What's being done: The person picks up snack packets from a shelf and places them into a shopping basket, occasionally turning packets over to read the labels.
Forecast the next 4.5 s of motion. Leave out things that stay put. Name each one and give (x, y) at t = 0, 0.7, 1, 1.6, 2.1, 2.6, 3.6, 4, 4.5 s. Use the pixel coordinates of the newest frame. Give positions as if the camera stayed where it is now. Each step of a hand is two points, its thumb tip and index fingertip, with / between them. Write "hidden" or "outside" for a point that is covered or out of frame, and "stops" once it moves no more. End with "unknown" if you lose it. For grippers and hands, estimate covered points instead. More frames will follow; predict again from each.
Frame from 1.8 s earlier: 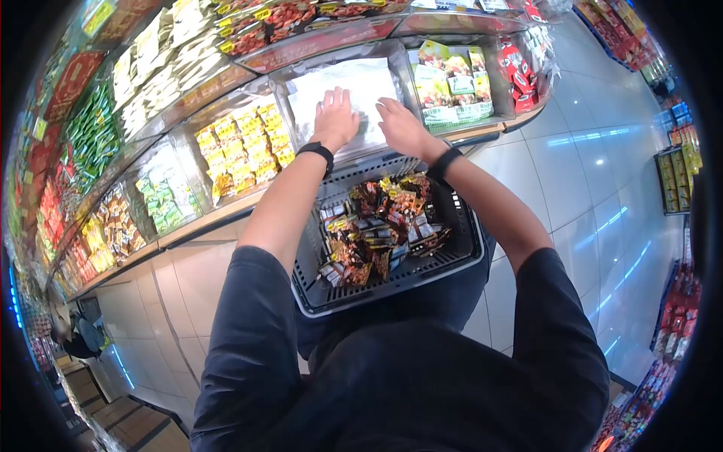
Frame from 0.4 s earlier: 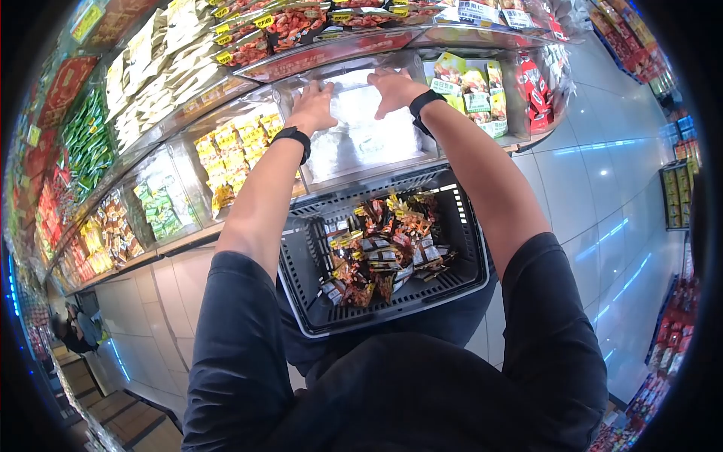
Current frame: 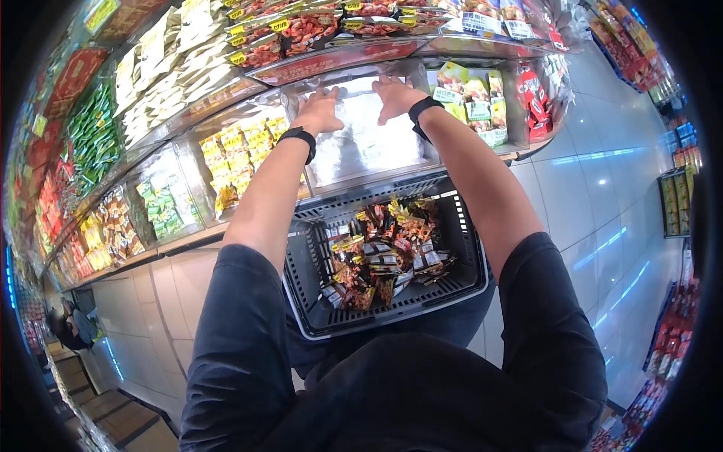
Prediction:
left hand: (334, 127)/(334, 88) (334, 125)/(328, 101) (338, 128)/(330, 101) (328, 134)/(322, 103) (344, 170)/(340, 159) (323, 162)/(314, 147) (333, 128)/(303, 110) (331, 127)/(320, 104) (330, 126)/(320, 97)
right hand: (384, 124)/(375, 87) (384, 117)/(383, 92) (375, 122)/(369, 94) (389, 111)/(387, 84) (393, 158)/(385, 143) (391, 152)/(395, 137) (329, 123)/(326, 102) (341, 114)/(338, 95) (377, 119)/(382, 85)

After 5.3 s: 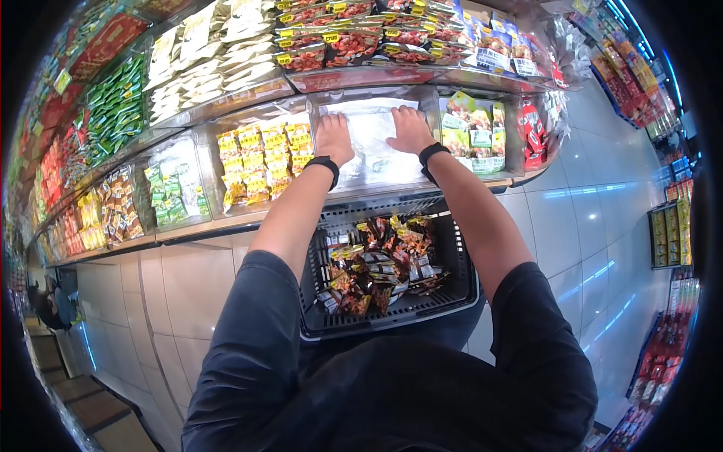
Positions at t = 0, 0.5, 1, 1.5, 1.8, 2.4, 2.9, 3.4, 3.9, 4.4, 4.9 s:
orange and black snack packet: hidden hidden hidden hidden (411, 238) (388, 284) (376, 302) (378, 283) (326, 194) (343, 206) hidden
left hand: (346, 146)/(339, 115) (348, 147)/(349, 111) (350, 147)/(349, 114) (332, 272)/(339, 272) (318, 302)/(325, 297) (388, 303)/(383, 283) (367, 294)/(365, 293) (353, 291)/(349, 280) (309, 199)/(305, 190) (334, 197)/(344, 171) (355, 195)/(350, 181)
right hand: (390, 140)/(394, 112) (375, 135)/(376, 109) (381, 137)/(382, 106) (420, 255)/(427, 237) (403, 245)/(418, 229) (395, 287)/(400, 266) (376, 306)/(373, 296) (378, 285)/(385, 262) (342, 195)/(336, 189) (343, 212)/(337, 190) (382, 267)/(378, 256)

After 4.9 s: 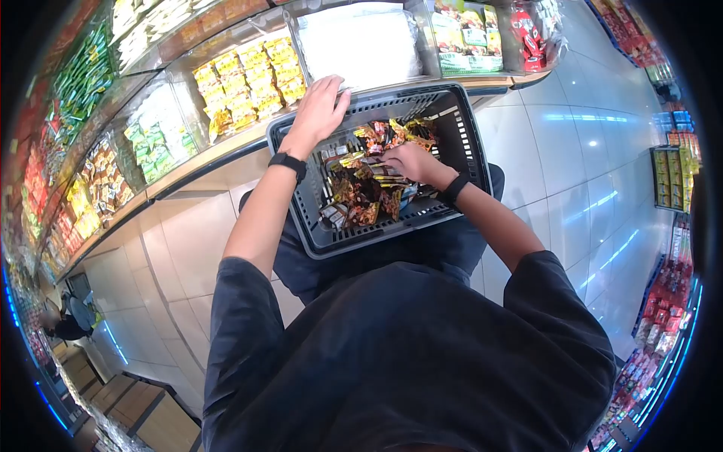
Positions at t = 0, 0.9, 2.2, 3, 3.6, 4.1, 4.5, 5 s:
orange and black snack packet: (386, 165) (427, 200) (444, 208) (391, 141) (349, 83) (354, 83) (350, 85) (363, 85)
left hand: (347, 91)/(341, 79) (428, 178)/(468, 222) (454, 248)/(464, 248) (394, 157)/(384, 127) (343, 103)/(337, 85) (342, 105)/(338, 87) (340, 108)/(340, 89) (329, 107)/(336, 89)
right hand: (387, 168)/(381, 158) (452, 183)/(445, 179) (463, 177)/(451, 173) (409, 148)/(396, 119) (365, 81)/(350, 74) (372, 84)/(360, 75) (370, 101)/(353, 80) (407, 119)/(407, 112)

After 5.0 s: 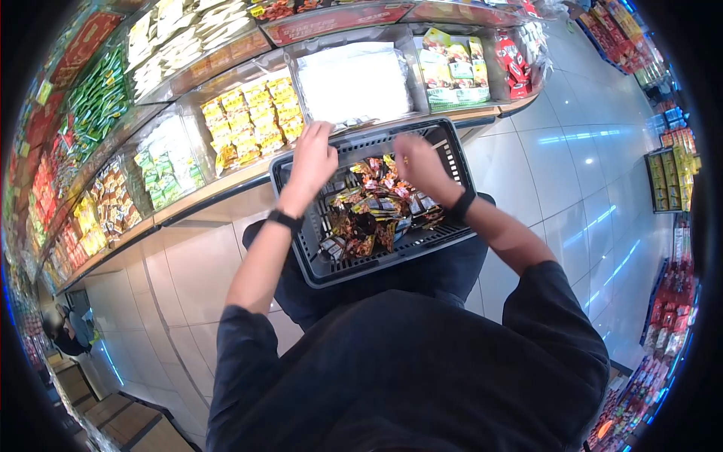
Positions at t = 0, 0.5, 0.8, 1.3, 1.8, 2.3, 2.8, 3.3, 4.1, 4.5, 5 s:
orange and black snack packet: hidden (412, 195) (429, 192) (464, 189) (428, 213) (424, 218) (412, 214) (411, 217) (389, 228) (377, 252) (374, 253)
orange and black snack packet: hidden hidden (379, 209) (370, 181) (396, 243) (399, 260) (389, 262) (393, 265) (373, 249) (356, 258) (356, 261)
left hand: (326, 146)/(332, 129) (374, 220)/(385, 208) (371, 220)/(377, 214) (360, 180)/(357, 176) (397, 191)/(406, 194) (415, 228)/(413, 211) (398, 221)/(404, 215) (401, 226)/(403, 221) (371, 187)/(395, 200) (378, 212)/(412, 209) (374, 211)/(411, 212)
right hand: (398, 155)/(397, 148) (412, 191)/(409, 180) (438, 190)/(430, 179) (473, 186)/(459, 181) (431, 206)/(427, 201) (449, 199)/(435, 207) (440, 237)/(427, 239) (431, 223)/(440, 215) (415, 251)/(418, 252) (395, 280)/(399, 282) (395, 275)/(401, 282)

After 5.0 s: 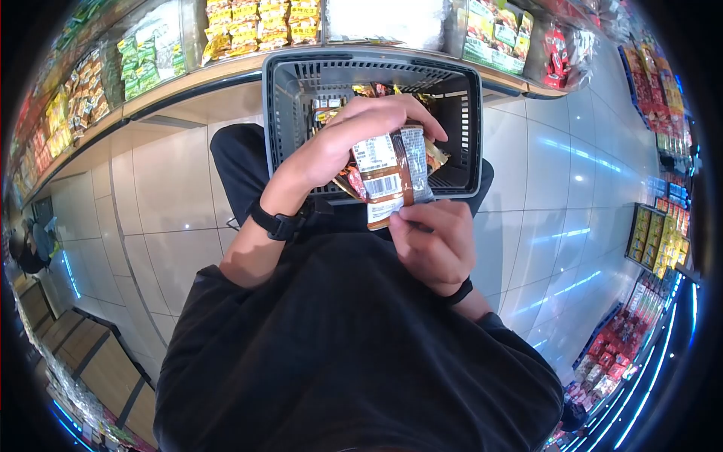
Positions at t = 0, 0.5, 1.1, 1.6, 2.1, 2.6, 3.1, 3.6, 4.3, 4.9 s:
orange and black snack packet: (392, 175) (402, 144) (411, 32) (411, 38) (434, 34) (434, 34) (434, 34) (434, 34) (426, 43) (418, 46)
orange and black snack packet: (352, 182) (360, 187) (346, 158) (360, 158) (400, 138) (410, 142) (403, 155) (451, 121) (445, 39) (434, 48)
left hand: (402, 122)/(435, 143) (395, 165)/(387, 136) (367, 150)/(366, 136) (371, 148)/(377, 133) (412, 149)/(397, 76) (410, 119)/(415, 85) (384, 92)/(437, 91) (437, 130)/(467, 85) (429, 63)/(421, 42) (420, 58)/(418, 40)
right hand: (393, 213)/(402, 225) (406, 163)/(411, 119) (419, 34)/(414, 26) (421, 54)/(415, 41) (408, 162)/(399, 151) (419, 178)/(429, 171) (398, 200)/(408, 206) (438, 142)/(434, 122) (457, 39)/(462, 38) (458, 50)/(447, 42)

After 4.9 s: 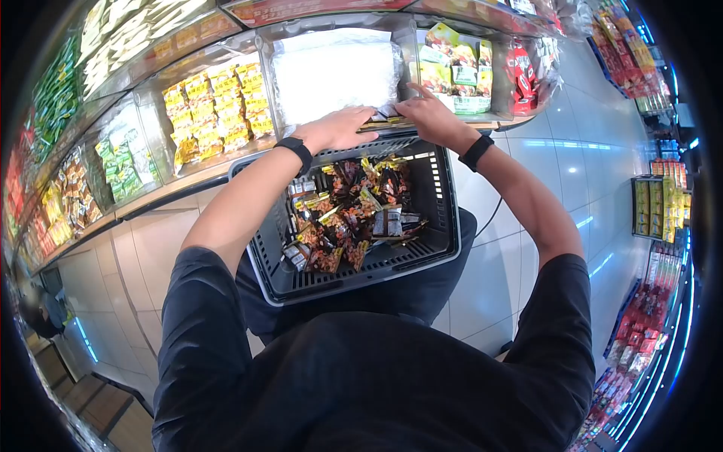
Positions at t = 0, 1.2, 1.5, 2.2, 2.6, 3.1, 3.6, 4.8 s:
orange and black snack packet: (372, 124) (353, 123) (344, 125) (347, 124) (345, 124) (335, 126) (334, 121) (360, 112)
orange and black snack packet: (390, 119) (370, 112) (364, 118) hidden hidden hidden hidden (387, 111)
left hand: (377, 135)/(374, 112) (332, 149)/(330, 105) (333, 136)/(337, 118) (326, 130)/(347, 112) (324, 130)/(339, 108) (321, 149)/(328, 117) (318, 158)/(321, 118) (354, 227)/(337, 186)
right hand: (414, 115)/(401, 109) (393, 141)/(372, 108) (367, 138)/(357, 111) (367, 133)/(356, 112) (367, 132)/(355, 112) (367, 132)/(355, 114) (371, 143)/(355, 115) (380, 234)/(376, 215)

